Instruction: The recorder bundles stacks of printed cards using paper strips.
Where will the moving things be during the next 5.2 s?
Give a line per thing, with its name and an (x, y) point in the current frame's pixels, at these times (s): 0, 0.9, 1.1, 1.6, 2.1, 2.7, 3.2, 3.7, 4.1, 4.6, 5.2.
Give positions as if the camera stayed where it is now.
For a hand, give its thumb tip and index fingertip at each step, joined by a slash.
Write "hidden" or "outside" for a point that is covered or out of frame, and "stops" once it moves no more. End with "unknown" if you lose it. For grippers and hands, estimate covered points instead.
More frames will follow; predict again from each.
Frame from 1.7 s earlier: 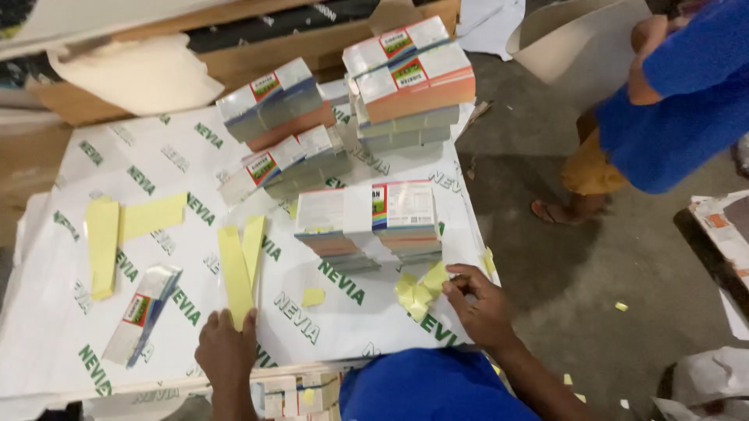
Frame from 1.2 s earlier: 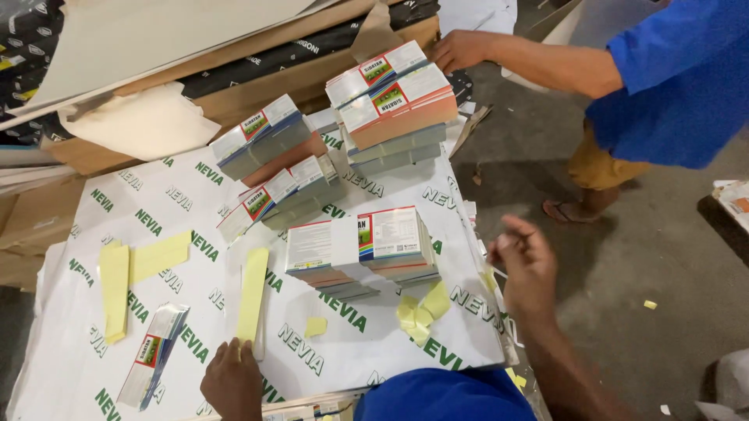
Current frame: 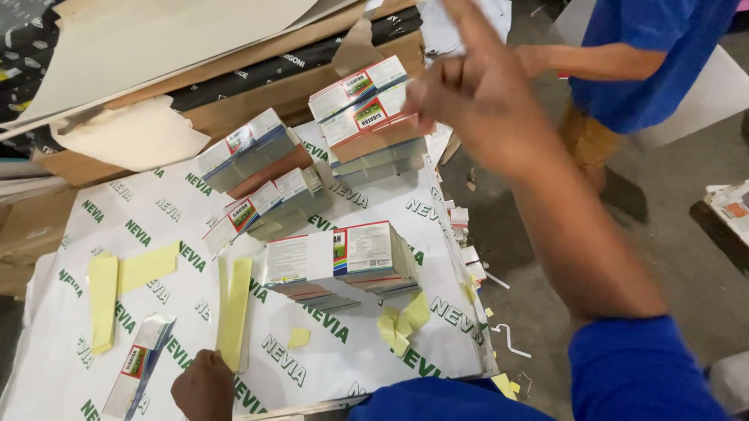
yellow paper strip with white back: (224, 306) (321, 288) (314, 289) (289, 302) (305, 334) (308, 328) (295, 336) (310, 296) (315, 294) (313, 318) (333, 255)
left hand: (217, 353)/(214, 361) (340, 376)/(342, 369) (333, 370)/(334, 368) (353, 361)/(352, 357) (365, 354)/(366, 351) (382, 344)/(379, 340) (381, 339)/(375, 335) (376, 341)/(372, 340) (380, 346)/(375, 341) (359, 338)/(371, 336) (372, 339)/(366, 330)
right hand: (415, 90)/outside (353, 362)/(363, 357) (354, 362)/(359, 318) (363, 362)/(364, 341) (374, 355)/(378, 329) (386, 336)/(393, 324) (381, 335)/(390, 323) (383, 337)/(392, 325) (389, 343)/(381, 322) (381, 336)/(374, 327) (380, 337)/(384, 287)

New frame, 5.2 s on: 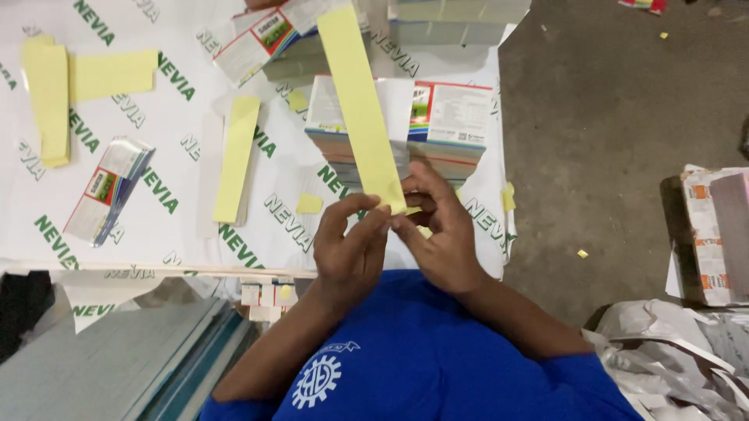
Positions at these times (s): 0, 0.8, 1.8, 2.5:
yellow paper strip with white back: (362, 108) (336, 110) (335, 140) (390, 87)
left hand: (385, 220)/(384, 208) (383, 231)/(347, 197) (367, 210)/(371, 224) (369, 155)/(382, 175)
right hand: (393, 221)/(412, 166) (389, 221)/(389, 209) (409, 216)/(408, 207) (425, 215)/(433, 201)

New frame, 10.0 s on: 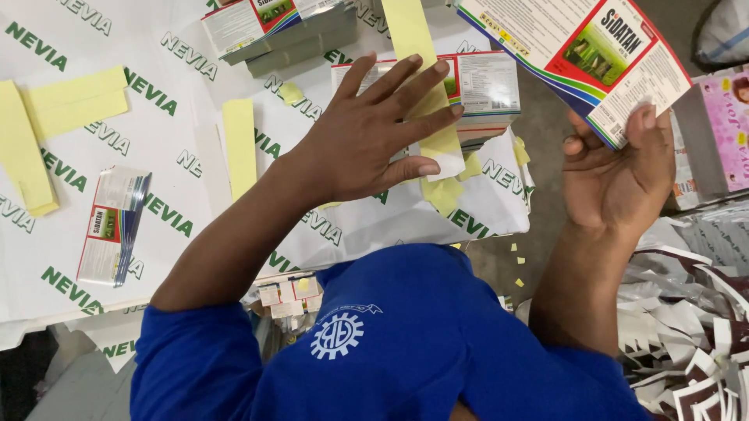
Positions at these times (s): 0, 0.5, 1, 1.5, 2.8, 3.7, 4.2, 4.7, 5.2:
yellow paper strip with white back: (421, 72) (421, 66) (421, 68) (425, 124) stops
stack of printed SIDATAN cards: (579, 49) (566, 47) (564, 51) (519, 51) (432, 73) (429, 76) (427, 79) stops
left hand: (435, 166)/(451, 105) (435, 174)/(458, 107) (437, 192)/(456, 137) (382, 38)/(371, 1) (334, 98)/(314, 60) (332, 97)/(332, 111) (333, 96)/(319, 122) (338, 98)/(317, 109) (394, 122)/(403, 95)
right hand: (656, 109)/(636, 87) (641, 103)/(621, 86) (644, 97)/(623, 78) (615, 72)/(605, 49) (532, 69)/(525, 57) (536, 66)/(531, 56) (527, 72)/(524, 61) (520, 68)/(545, 37) (523, 69)/(549, 34)

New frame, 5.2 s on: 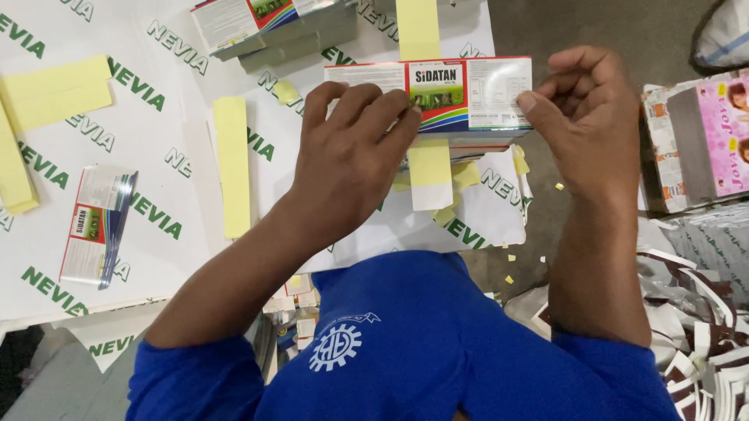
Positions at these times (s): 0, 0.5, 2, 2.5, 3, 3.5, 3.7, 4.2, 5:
yellow paper strip with white back: (429, 158) (417, 39) (422, 91) (406, 107) (392, 128) (401, 126) (404, 125) (406, 120) (406, 111)
stack of printed SIDATAN cards: (428, 96) (430, 102) (430, 94) (413, 100) (409, 96) (410, 96) (413, 99) (409, 100) (406, 105)
left hand: (397, 141)/(408, 114) (401, 143)/(411, 117) (403, 135)/(402, 103) (373, 144)/(386, 126) (380, 151)/(394, 132) (378, 154)/(390, 135) (381, 156)/(390, 138) (379, 159)/(391, 133) (378, 157)/(387, 128)
right hand: (530, 91)/(560, 58) outside/(446, 4) (458, 133)/(437, 120) (427, 178)/(437, 182) (405, 118)/(424, 100) (415, 102)/(438, 92) (415, 100)/(436, 87) (414, 102)/(441, 97) (425, 178)/(444, 179)

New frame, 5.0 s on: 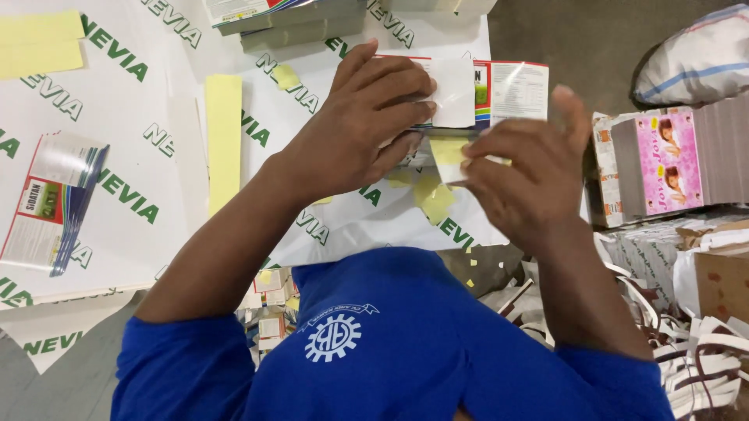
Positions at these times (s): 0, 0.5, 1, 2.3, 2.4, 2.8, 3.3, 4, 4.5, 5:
yellow paper strip with white back: (452, 99) (453, 98) (452, 98) (452, 100) (451, 152) stops
stack of printed SIDATAN cards: (449, 94) (455, 92) (454, 93) (461, 93) (462, 93) (467, 95) (463, 96) (477, 95) stops
left hand: (413, 142)/(429, 114) (419, 142)/(431, 110) (415, 141)/(431, 111) (420, 137)/(426, 114) (424, 139)/(423, 115) (422, 141)/(436, 36) (416, 145)/(433, 37) (410, 145)/(442, 17) (397, 140)/(439, 21) (398, 148)/(403, 5)
right hand: (457, 167)/(477, 169) (452, 178)/(453, 185) (464, 189)/(465, 191) (472, 131)/(479, 118) (484, 141)/(489, 128) (474, 142)/(471, 147) (466, 139)/(470, 155) (512, 153)/(527, 25) (524, 155)/(520, 27) (547, 141)/(573, 60)

